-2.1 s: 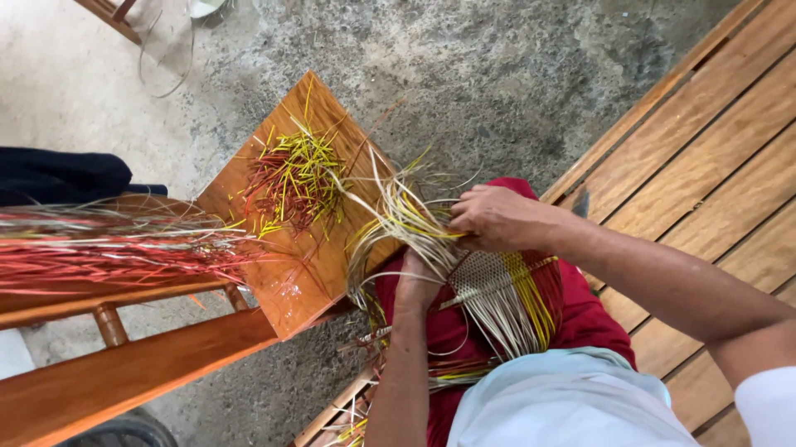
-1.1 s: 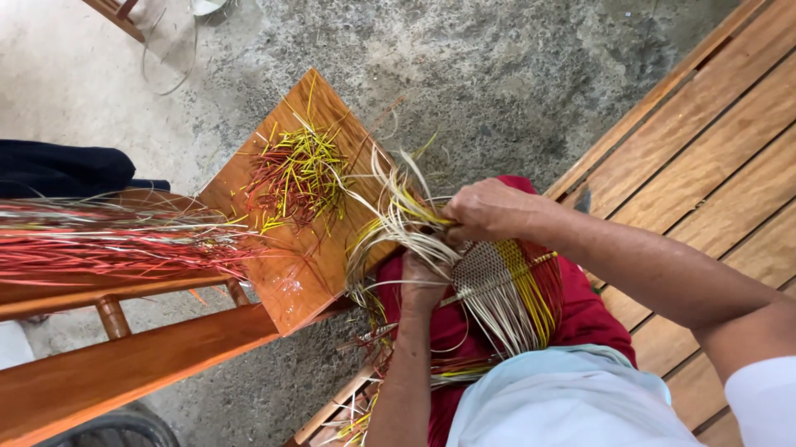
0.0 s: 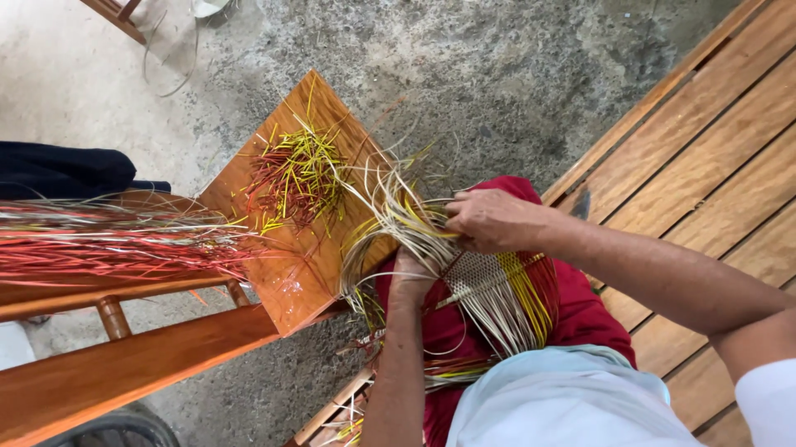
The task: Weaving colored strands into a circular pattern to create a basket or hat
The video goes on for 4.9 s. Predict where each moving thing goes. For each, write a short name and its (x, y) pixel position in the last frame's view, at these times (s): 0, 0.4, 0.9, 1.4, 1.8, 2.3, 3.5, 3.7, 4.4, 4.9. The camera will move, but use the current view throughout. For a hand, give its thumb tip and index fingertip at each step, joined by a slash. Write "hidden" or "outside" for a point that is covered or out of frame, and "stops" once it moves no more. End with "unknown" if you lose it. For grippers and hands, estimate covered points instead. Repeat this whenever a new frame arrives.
right hand: (461, 243)/(465, 233) (459, 241)/(464, 230) (457, 244)/(461, 234) (446, 232)/(462, 221) (448, 244)/(462, 230) (454, 234)/(460, 225) (443, 229)/(449, 224) (451, 233)/(458, 225) (442, 228)/(453, 221) (455, 233)/(456, 227)

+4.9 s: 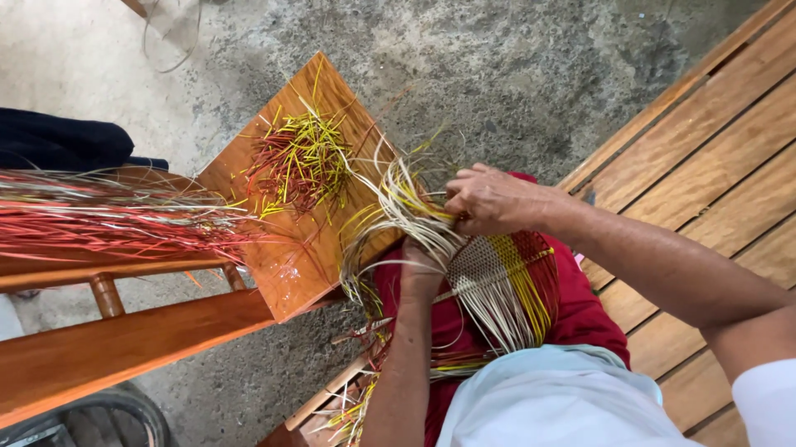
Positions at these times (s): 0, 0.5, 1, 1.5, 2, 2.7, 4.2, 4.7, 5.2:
left hand: (413, 267)/(413, 267) (413, 264)/(413, 265) (415, 267)/(416, 268) (416, 266)/(416, 266) (451, 241)/(451, 242) (455, 238)/(455, 238) (445, 234)/(444, 230) (444, 236)/(445, 229) (445, 245)/(446, 245)
right hand: (460, 228)/(462, 221) (452, 220)/(457, 213) (463, 230)/(467, 221) (466, 233)/(469, 221) (467, 232)/(470, 224) (462, 220)/(469, 212) (474, 232)/(473, 225) (468, 228)/(472, 221) (477, 233)/(475, 230)

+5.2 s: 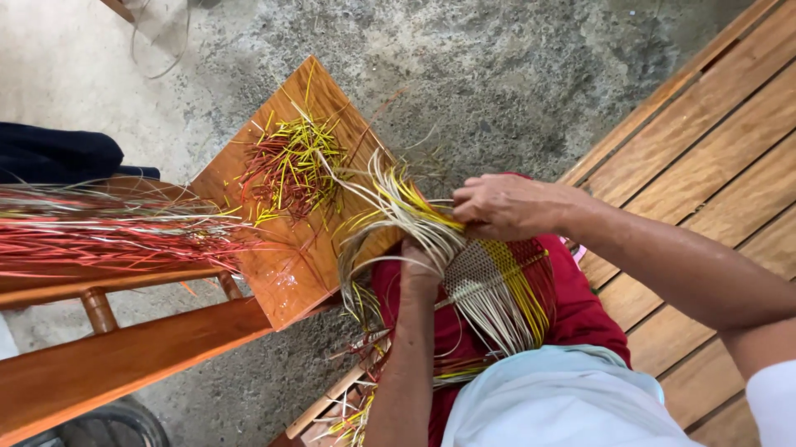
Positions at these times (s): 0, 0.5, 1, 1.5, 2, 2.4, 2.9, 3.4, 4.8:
left hand: (439, 243)/(440, 244) (442, 243)/(443, 244) (422, 270)/(424, 269) (415, 274)/(417, 272) (415, 274)/(417, 271) (415, 269)/(417, 265) (413, 270)/(414, 265) (415, 270)/(415, 264) (417, 263)/(416, 256)
right hand: (470, 230)/(468, 227) (455, 218)/(454, 211) (455, 221)/(462, 212) (449, 210)/(454, 203) (463, 218)/(463, 211) (460, 216)/(464, 205) (460, 210)/(460, 205) (474, 218)/(465, 215) (460, 208)/(450, 202)

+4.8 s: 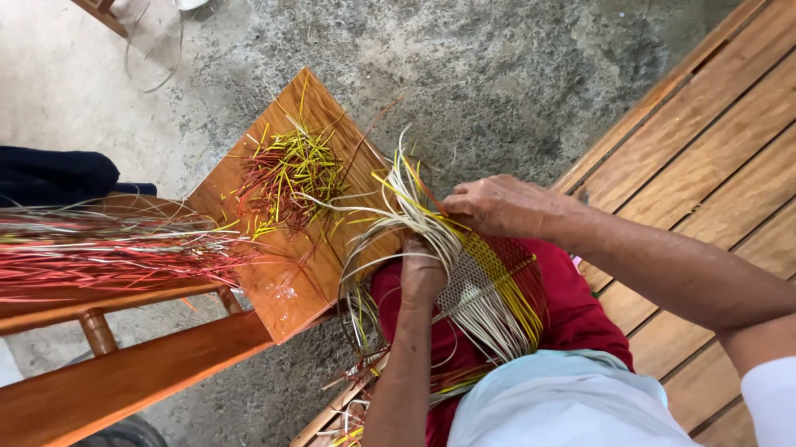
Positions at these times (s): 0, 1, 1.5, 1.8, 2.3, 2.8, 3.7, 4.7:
left hand: (415, 275)/(415, 267) (417, 270)/(416, 262) (417, 270)/(415, 261) (418, 270)/(416, 260) (417, 269)/(414, 258) (433, 257)/(428, 246) (444, 243)/(441, 231) (445, 223)/(436, 222)
right hand: (457, 222)/(446, 216) (458, 224)/(452, 221) (460, 226)/(456, 223) (462, 234)/(456, 230) (450, 217)/(439, 212) (456, 219)/(441, 218) (442, 210)/(442, 209) (469, 264)/(465, 224)

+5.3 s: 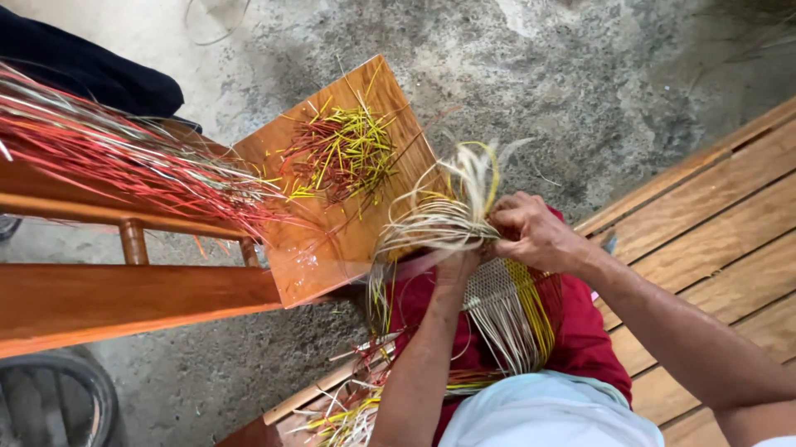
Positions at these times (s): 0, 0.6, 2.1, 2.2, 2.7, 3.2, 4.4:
woven piece of white, yellow and red strands: (491, 278) (502, 276) (509, 280) (512, 279) (518, 284) (529, 285) (530, 265)
left hand: (491, 234)/(479, 236) (494, 223)/(489, 229) (509, 230)/(485, 238) (511, 231)/(501, 234) (515, 232)/(498, 235) (522, 231)/(509, 231) (540, 100)/(529, 93)
right hand: (490, 249)/(506, 241) (486, 223)/(486, 207) (662, 177)/(634, 181) (713, 149)/(697, 156) (725, 148)/(693, 126) outside (671, 233)/(640, 235)

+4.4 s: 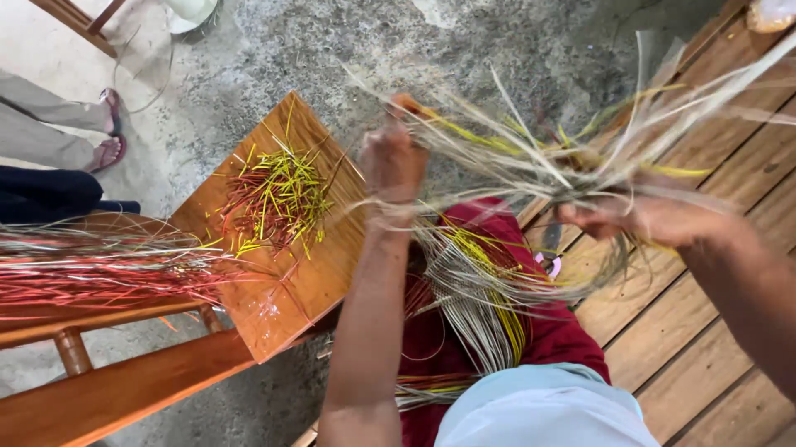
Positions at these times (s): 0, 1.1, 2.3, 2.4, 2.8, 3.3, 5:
woven piece of white, yellow and red strands: (460, 273) (472, 266) (473, 259) (470, 268) (474, 285) (466, 262) (468, 270)
left hand: (426, 113)/(413, 108) (441, 169)/(443, 169) (334, 72)/(269, 54) (366, 92)/(305, 55) (604, 223)/(581, 207) (469, 173)/(479, 171) (463, 206)/(472, 186)
right hand: (580, 211)/(560, 216) (581, 221)/(575, 228) (603, 238)/(592, 238) (610, 232)/(600, 233) (609, 216)/(608, 209) (634, 237)/(623, 229) (648, 251)/(641, 240)

